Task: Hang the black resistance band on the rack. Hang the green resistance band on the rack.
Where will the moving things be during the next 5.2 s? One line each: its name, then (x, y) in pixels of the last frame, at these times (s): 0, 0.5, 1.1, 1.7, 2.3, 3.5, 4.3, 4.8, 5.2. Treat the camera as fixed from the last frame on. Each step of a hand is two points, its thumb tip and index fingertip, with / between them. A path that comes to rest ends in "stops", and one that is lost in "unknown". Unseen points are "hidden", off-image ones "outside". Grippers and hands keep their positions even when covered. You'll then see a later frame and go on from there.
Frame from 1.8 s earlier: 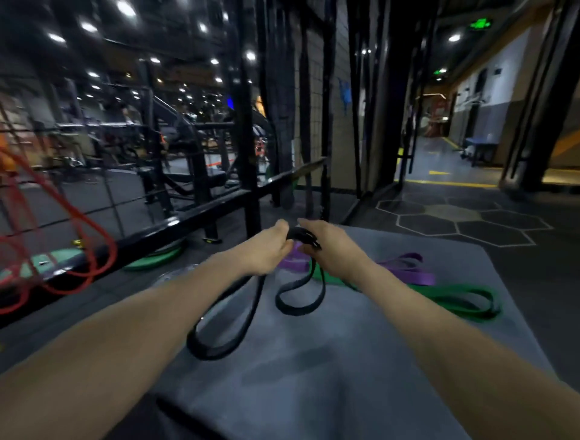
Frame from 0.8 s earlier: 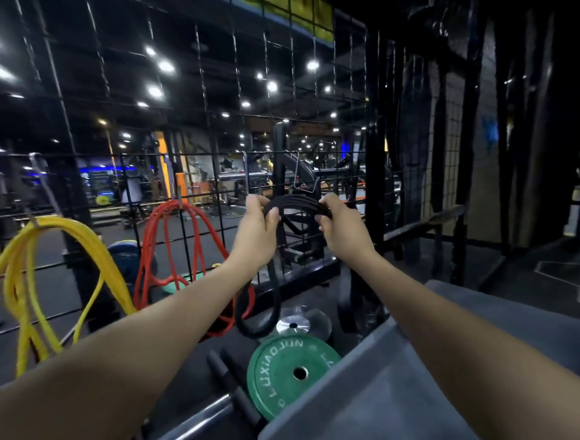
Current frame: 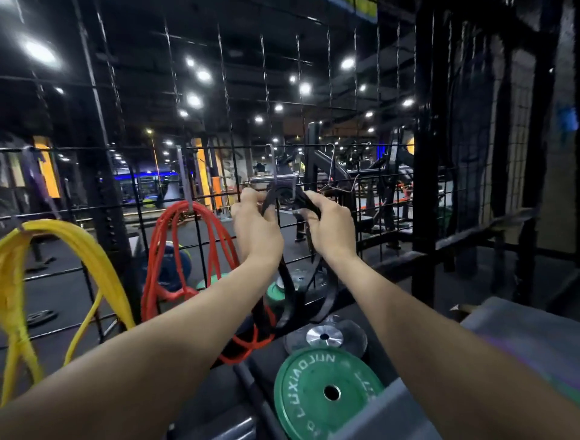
black resistance band: (286, 189) (297, 213) (293, 228) hidden hidden hidden hidden hidden hidden
left hand: (264, 203)/(265, 199) (280, 210)/(277, 185) (516, 395)/(509, 362) outside outside outside outside outside outside
right hand: (308, 207)/(302, 190) (319, 220)/(321, 194) outside/(573, 377) outside outside outside unknown

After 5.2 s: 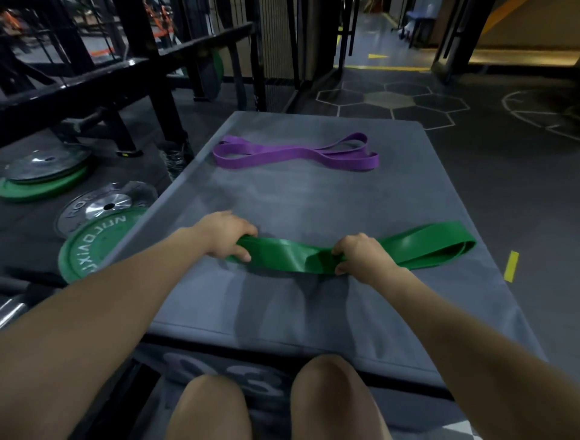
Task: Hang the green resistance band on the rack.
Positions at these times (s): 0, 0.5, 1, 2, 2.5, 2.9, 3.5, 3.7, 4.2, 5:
green resistance band: (308, 259) (312, 259) (313, 257) (370, 243) (388, 247) (388, 249) (385, 219) (353, 182) (184, 95) outside
left hand: (253, 256)/(255, 236) (241, 260)/(230, 238) (226, 240)/(197, 242) (403, 172)/(395, 170) (352, 275)/(324, 234) (358, 264)/(343, 234) (367, 219)/(358, 202) (350, 195)/(342, 178) (199, 129)/(173, 91) outside
right hand: (335, 267)/(332, 245) (336, 270)/(334, 255) (335, 267)/(332, 247) (372, 215)/(396, 185) (421, 225)/(431, 222) (426, 235)/(449, 227) (420, 194)/(440, 176) (356, 198)/(357, 143) (216, 105)/(217, 99) outside

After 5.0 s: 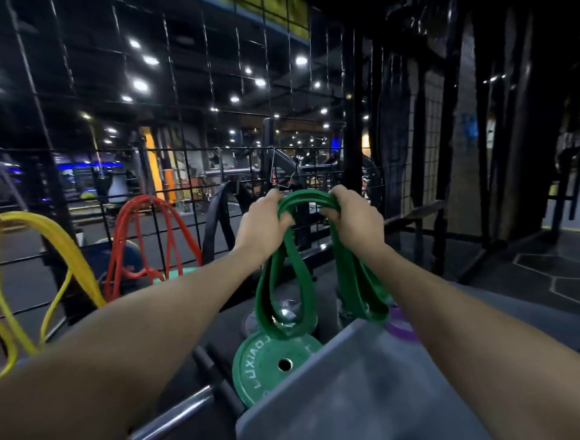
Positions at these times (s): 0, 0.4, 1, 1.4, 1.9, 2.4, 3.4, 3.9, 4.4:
green resistance band: (308, 198) (302, 164) (289, 162) (285, 170) (284, 176) (280, 178) (287, 179) (291, 183) (293, 203)
left hand: (286, 211)/(285, 207) (285, 170)/(282, 167) (262, 169)/(274, 159) (261, 175)/(270, 166) (263, 190)/(270, 180) (269, 188)/(273, 183) (273, 187)/(278, 174) (280, 211)/(272, 175) (281, 227)/(273, 184)
right hand: (325, 204)/(333, 203) (319, 169)/(317, 171) (296, 166)/(295, 170) (297, 178)/(296, 166) (296, 179)/(296, 167) (280, 179)/(282, 181) (283, 181)/(284, 184) (312, 204)/(306, 187) (302, 228)/(304, 204)

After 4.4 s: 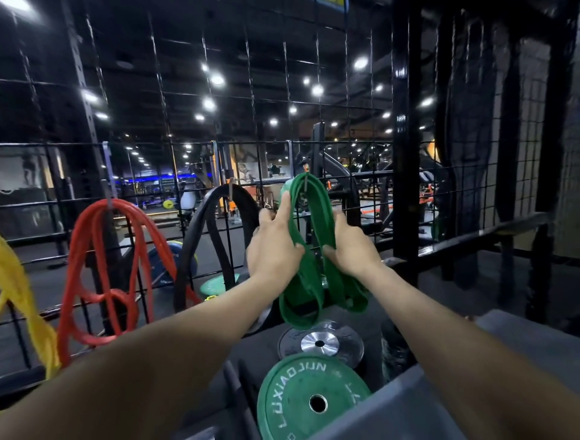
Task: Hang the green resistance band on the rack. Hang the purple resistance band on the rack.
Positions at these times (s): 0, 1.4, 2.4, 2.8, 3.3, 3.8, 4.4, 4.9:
green resistance band: (313, 213) (341, 272) stops
purple resistance band: (463, 418) (463, 418) outside outside outside outside hidden outside
left hand: (295, 244)/(284, 187) outside/(519, 406) (578, 425)/outside (568, 416)/(562, 402) outside/(561, 429) outside outside outside
right hand: (326, 246)/(331, 214) outside outside outside outside outside unknown

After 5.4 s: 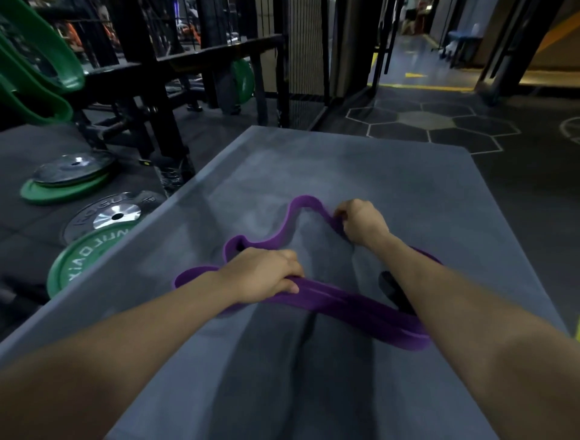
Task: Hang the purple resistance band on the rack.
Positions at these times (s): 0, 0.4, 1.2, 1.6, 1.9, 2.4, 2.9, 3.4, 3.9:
purple resistance band: (317, 296) (324, 308) (290, 294) (283, 297) (288, 299) (343, 318) (331, 319) (319, 320) (322, 293)
left hand: (301, 284)/(306, 273) (302, 285)/(301, 274) (232, 290)/(234, 263) (176, 286)/(183, 263) (243, 268)/(234, 232) (300, 307)/(306, 286) (310, 313)/(315, 291) (299, 328)/(309, 290) (300, 280)/(311, 268)
right hand: (353, 220)/(337, 217) (374, 291)/(346, 294) (342, 303)/(339, 288) (338, 305)/(345, 290) (338, 303)/(343, 288) (390, 332)/(395, 296) (348, 335)/(347, 289) (339, 324)/(328, 281) (354, 291)/(337, 273)

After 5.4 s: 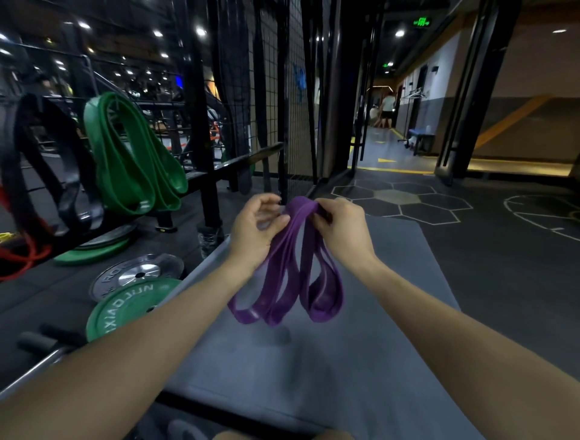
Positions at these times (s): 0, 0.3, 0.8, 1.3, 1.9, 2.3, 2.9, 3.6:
purple resistance band: (301, 213) (267, 199) (145, 184) outside outside outside outside outside
left hand: (287, 216)/(284, 203) (268, 221)/(254, 194) (134, 195)/(126, 201) outside outside outside outside outside
right hand: (317, 214)/(312, 214) (282, 200)/(282, 202) (163, 182)/(173, 174) outside outside outside outside outside

